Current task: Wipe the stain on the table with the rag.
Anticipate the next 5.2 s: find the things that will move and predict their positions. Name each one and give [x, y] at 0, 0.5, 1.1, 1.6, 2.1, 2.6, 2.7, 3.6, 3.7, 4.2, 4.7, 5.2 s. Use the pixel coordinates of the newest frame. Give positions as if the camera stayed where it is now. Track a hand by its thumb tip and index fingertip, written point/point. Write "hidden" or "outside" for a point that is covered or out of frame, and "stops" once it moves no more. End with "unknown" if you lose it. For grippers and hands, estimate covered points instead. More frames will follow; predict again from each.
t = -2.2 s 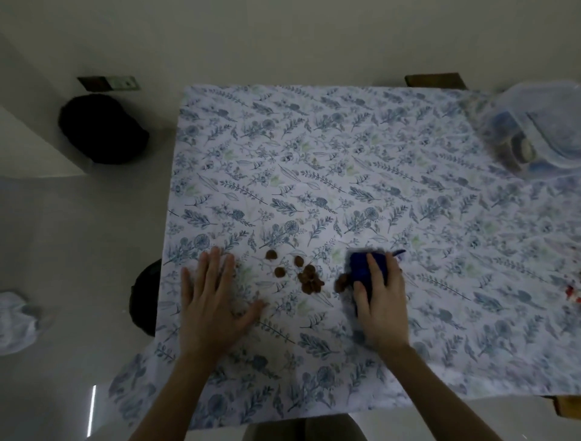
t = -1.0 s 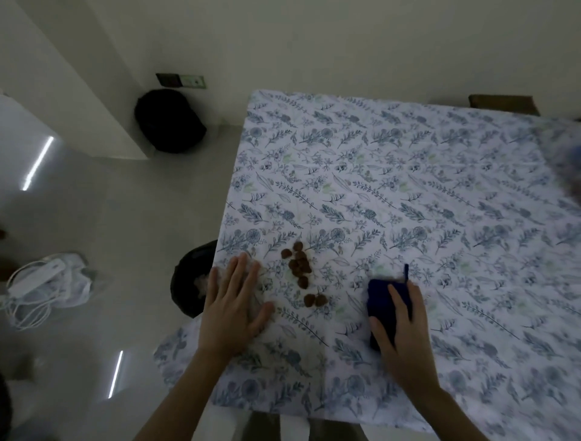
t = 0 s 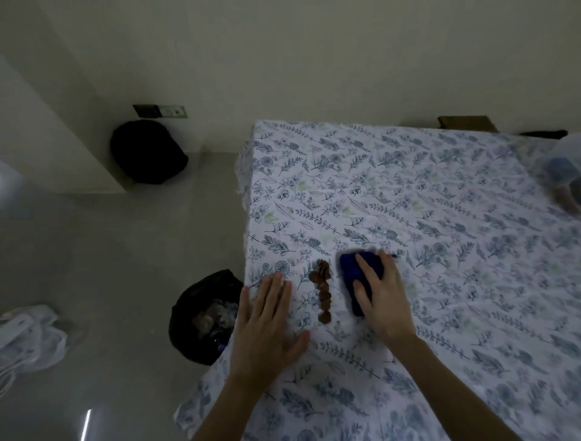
dark blue rag: [362, 279] [319, 254] [396, 292] [375, 327] [310, 299] [272, 290] [299, 289] [257, 254] [244, 264] [357, 274] [306, 324] [411, 309]
pile of brown food bits: [322, 287] [321, 293] [324, 308] [324, 308] [286, 296] [260, 260] [259, 258] [243, 268] hidden hidden hidden hidden
left hand: [307, 328]/[285, 285] [298, 327]/[278, 291] [292, 336]/[273, 305] [287, 353]/[266, 320] [268, 381]/[245, 347] [268, 364]/[243, 335] [266, 361]/[240, 332] [275, 335]/[247, 306] [275, 334]/[246, 305] [275, 337]/[246, 308] [277, 339]/[247, 308] [360, 317]/[347, 293]
right hand: [358, 278]/[361, 257] [324, 262]/[309, 243] [388, 297]/[391, 271] [364, 330]/[373, 299] [299, 304]/[310, 275] [267, 295]/[265, 267] [295, 294]/[293, 265] [253, 256]/[249, 233] [241, 267]/[235, 244] [357, 276]/[351, 250] [300, 342]/[294, 300] [406, 333]/[406, 301]

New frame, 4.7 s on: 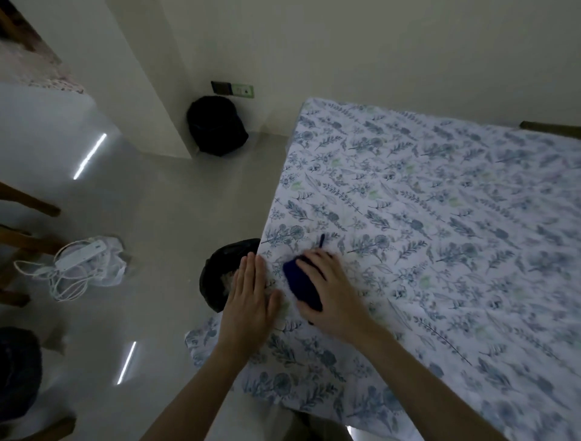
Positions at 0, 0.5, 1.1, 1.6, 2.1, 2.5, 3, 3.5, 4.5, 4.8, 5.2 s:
dark blue rag: [305, 282] [417, 297] outside outside outside outside outside outside outside outside outside
left hand: [276, 289]/[257, 256] [359, 290]/[353, 267] outside/[579, 344] outside outside outside outside outside stops
right hand: [295, 295]/[300, 258] [405, 319]/[413, 288] outside outside outside outside outside outside outside outside outside

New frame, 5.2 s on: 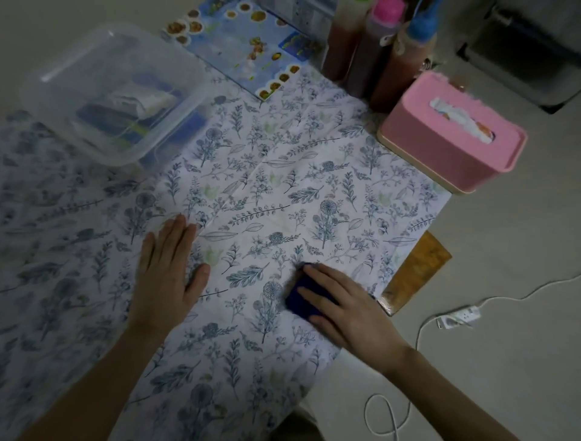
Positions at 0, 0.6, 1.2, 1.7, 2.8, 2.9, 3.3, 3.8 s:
dark blue rag: [311, 295] [297, 202] [368, 196] [259, 291] [278, 304] [303, 300] [333, 187] [254, 273]
left hand: [205, 262]/[191, 227] [206, 261]/[192, 226] [207, 261]/[191, 226] [207, 260]/[193, 226] [206, 260]/[192, 226] [206, 260]/[192, 226] [206, 260]/[190, 224] [189, 256]/[188, 225]
right hand: [311, 310]/[305, 286] [293, 207]/[295, 192] [363, 200]/[373, 185] [251, 311]/[246, 286] [269, 326]/[265, 299] [298, 317]/[295, 289] [325, 189]/[338, 169] [246, 286]/[250, 255]

